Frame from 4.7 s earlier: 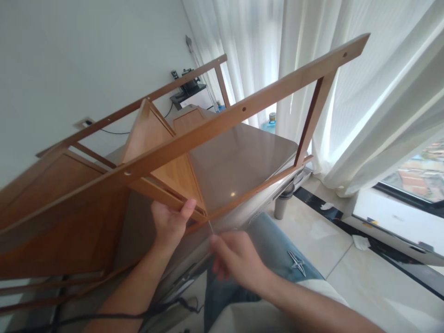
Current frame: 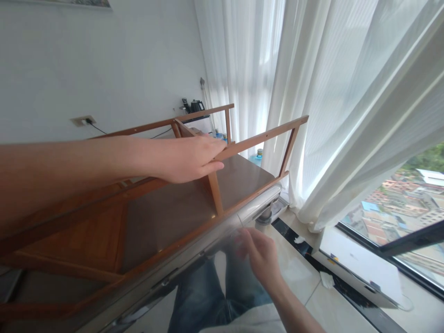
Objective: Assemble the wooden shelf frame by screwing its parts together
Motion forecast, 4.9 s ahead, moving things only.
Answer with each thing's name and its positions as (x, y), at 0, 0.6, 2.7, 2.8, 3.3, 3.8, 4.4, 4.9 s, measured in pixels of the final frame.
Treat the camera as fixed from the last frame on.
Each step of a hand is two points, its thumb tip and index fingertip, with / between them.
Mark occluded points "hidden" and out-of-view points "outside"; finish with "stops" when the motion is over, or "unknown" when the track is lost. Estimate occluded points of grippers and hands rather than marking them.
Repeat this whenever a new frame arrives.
wooden shelf frame: (203, 176) (187, 167) stops
metal hex key: (242, 223) (230, 232) (229, 215) (235, 215) (238, 204) (235, 222) (236, 219) (234, 215)
small brass screw: hidden hidden hidden (130, 226) (222, 205) (223, 215) (214, 212) (213, 211)
left hand: (224, 166)/(214, 167) (14, 304)/(36, 298) unknown
right hand: (242, 232)/(236, 243) (232, 248)/(227, 247) (228, 229)/(220, 223) (231, 227)/(228, 209) (244, 209)/(233, 199) (219, 224)/(220, 222) (219, 215)/(214, 221) (217, 213)/(215, 219)

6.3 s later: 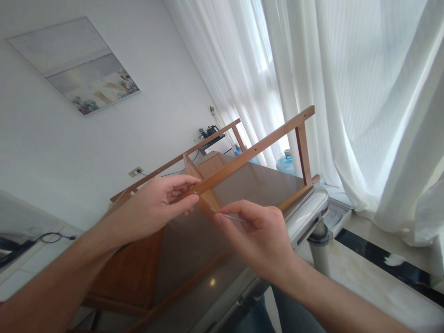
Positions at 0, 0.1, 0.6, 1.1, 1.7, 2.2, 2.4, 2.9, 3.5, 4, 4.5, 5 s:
wooden shelf frame: (200, 192) (199, 192) (198, 191) (197, 190) (197, 188) (201, 192) (201, 193) (202, 193) (202, 194) (196, 204) stops
metal hex key: (233, 218) (233, 217) (215, 202) (209, 198) (210, 194) (220, 199) (219, 200) (201, 197) (203, 196) (195, 196) (198, 201) (195, 197)
small brass screw: (212, 212) (210, 211) (197, 195) (195, 193) (193, 190) (197, 192) (197, 192) (198, 191) (202, 190) (200, 189) stops
left hand: (199, 198)/(201, 184) (199, 197)/(201, 183) (199, 198)/(200, 180) (200, 199)/(206, 183) (199, 203)/(207, 184) (194, 200)/(205, 182) (194, 203)/(205, 180) (191, 206)/(209, 179) (189, 206)/(211, 183) (188, 206)/(209, 199) (189, 202)/(209, 186) (187, 203)/(211, 184)
right hand: (219, 218)/(218, 220) (219, 218)/(218, 220) (209, 205)/(202, 202) (200, 198)/(197, 199) (197, 195)/(198, 196) (224, 203)/(220, 196) (231, 208)/(226, 198) (211, 203)/(208, 210) (210, 203)/(213, 216) (199, 199)/(195, 195) (207, 219)/(193, 199) (201, 215)/(194, 202)

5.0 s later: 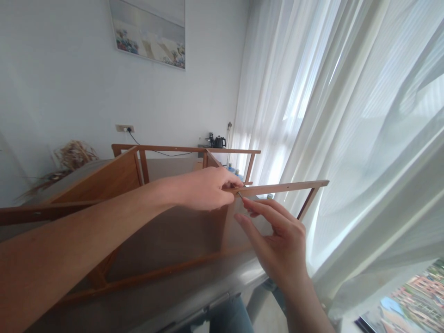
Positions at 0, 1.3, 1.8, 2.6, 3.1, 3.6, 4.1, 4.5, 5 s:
left hand: (229, 200)/(245, 194) (228, 201)/(244, 194) (228, 198)/(243, 195) (231, 198)/(244, 199) (229, 199)/(244, 198) (228, 200)/(237, 205) (229, 201)/(241, 202) (230, 202)/(242, 201) (231, 200)/(247, 195)
right hand: (242, 216)/(242, 203) (250, 211)/(251, 208) (252, 210)/(250, 202) (248, 219)/(243, 206) (241, 209)/(247, 209) (256, 195)/(247, 197) (252, 213)/(251, 206) (252, 208)/(255, 224) (251, 206)/(251, 227)

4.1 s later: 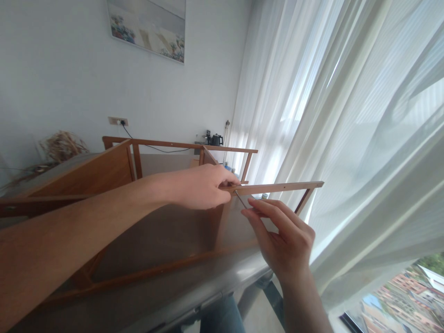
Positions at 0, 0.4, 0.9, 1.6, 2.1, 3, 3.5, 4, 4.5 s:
left hand: (225, 200)/(236, 202) (226, 200)/(238, 200) (227, 198)/(243, 194) (229, 189)/(239, 188) (226, 190)/(238, 188) (225, 189)/(239, 189) stops
right hand: (248, 213)/(248, 205) (248, 208)/(251, 224) (247, 205)/(247, 227) (245, 209)/(246, 229) (246, 211)/(243, 204) (241, 209)/(242, 208) (246, 206)/(242, 201) (253, 198)/(249, 198) (254, 203)/(251, 201)

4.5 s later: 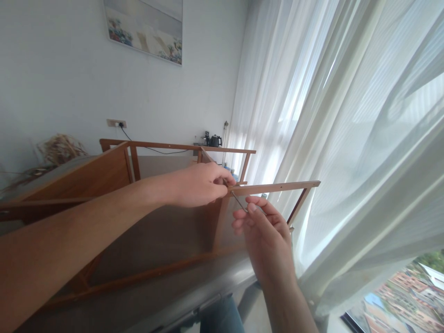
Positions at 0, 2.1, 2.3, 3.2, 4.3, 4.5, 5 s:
wooden shelf frame: (209, 203) (218, 199) (218, 200) (204, 197) (207, 159) (208, 162) (214, 190)
metal hex key: (239, 203) hidden hidden (239, 300) (240, 205) hidden hidden
small brass screw: (231, 191) (222, 200) stops
left hand: (224, 191)/(237, 192) (219, 215)/(213, 191) (181, 230)/(181, 217) (174, 277)/(167, 275) (197, 200)/(189, 198) (202, 202)/(187, 202) (202, 252)/(206, 251)

